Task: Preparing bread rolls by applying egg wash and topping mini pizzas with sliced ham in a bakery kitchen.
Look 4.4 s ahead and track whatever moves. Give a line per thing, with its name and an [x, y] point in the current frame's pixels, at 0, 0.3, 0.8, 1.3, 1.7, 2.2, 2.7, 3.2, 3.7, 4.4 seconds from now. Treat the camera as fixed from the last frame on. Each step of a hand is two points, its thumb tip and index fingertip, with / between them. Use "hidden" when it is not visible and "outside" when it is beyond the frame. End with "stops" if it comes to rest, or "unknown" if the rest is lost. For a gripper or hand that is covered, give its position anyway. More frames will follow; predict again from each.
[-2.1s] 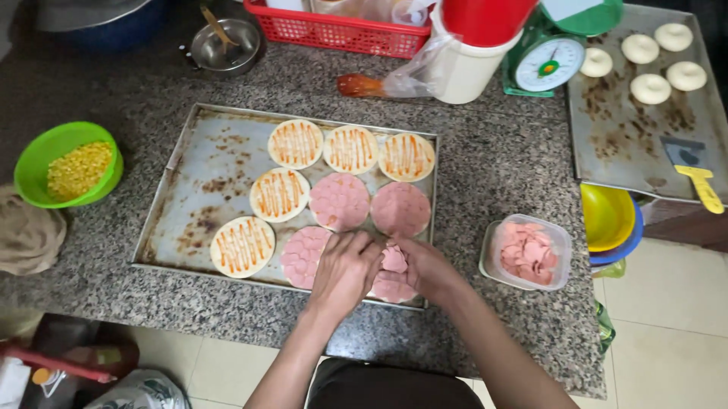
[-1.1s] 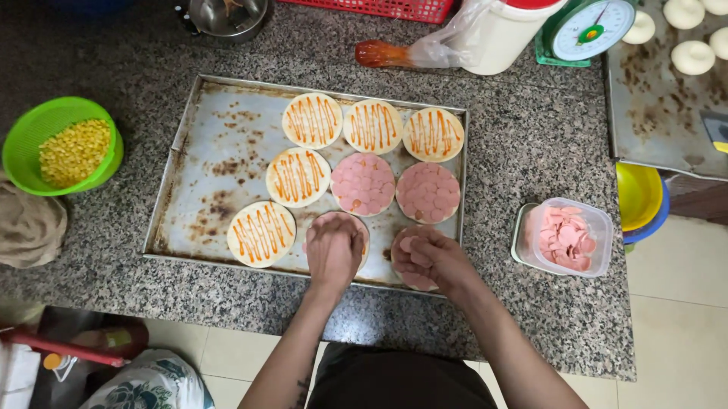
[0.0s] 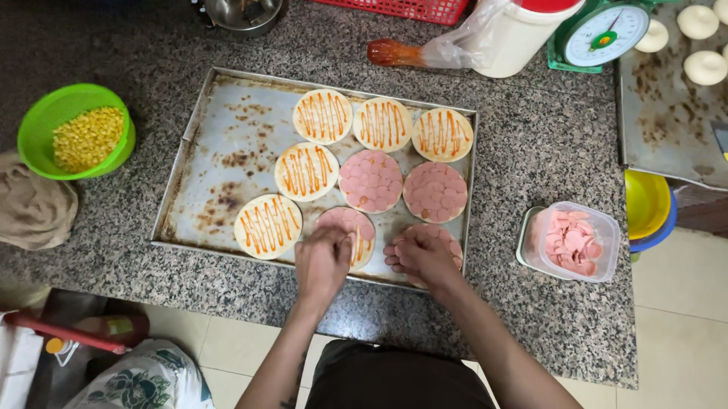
left hand: [354, 241]/[349, 248] [369, 246]/[362, 248] [365, 246]/[356, 247] [385, 262]/[378, 266] [375, 258]/[374, 254] [362, 258]/[360, 263] [364, 245]/[358, 238] [381, 255]/[381, 251] [384, 268]/[383, 259] [360, 266]/[358, 266]
right hand: [400, 243]/[397, 243] [404, 242]/[399, 241] [413, 245]/[402, 239] [393, 247]/[390, 251] [393, 251]/[391, 249] [405, 252]/[399, 248] [413, 250]/[404, 248] [414, 248]/[400, 240] [397, 253]/[389, 250] [397, 246]/[393, 254]

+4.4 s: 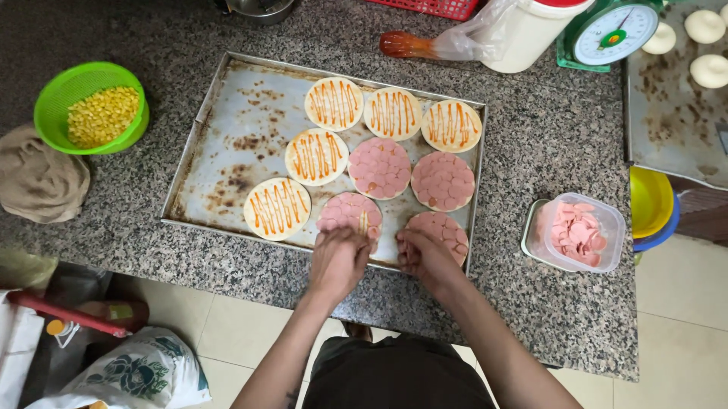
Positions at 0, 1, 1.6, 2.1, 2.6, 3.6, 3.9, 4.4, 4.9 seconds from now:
handful of pink ham slices: [408, 252] [406, 251] [397, 252] [402, 244] [402, 248] [376, 244] [388, 238] [390, 236] [386, 227]
left hand: [367, 249]/[365, 250] [390, 247]/[388, 237] [389, 243]/[385, 238] [351, 240]/[348, 243] [356, 247]/[350, 245] [368, 230]/[366, 227] [351, 207]/[354, 204] [364, 210]/[357, 213] [369, 208]/[362, 211]
right hand: [404, 231]/[399, 240] [405, 229]/[388, 225] [393, 232]/[385, 235] [404, 238]/[402, 237] [403, 238]/[399, 238] [375, 237]/[373, 238] [388, 228]/[384, 228] [395, 228]/[388, 221] [388, 217]/[387, 215]

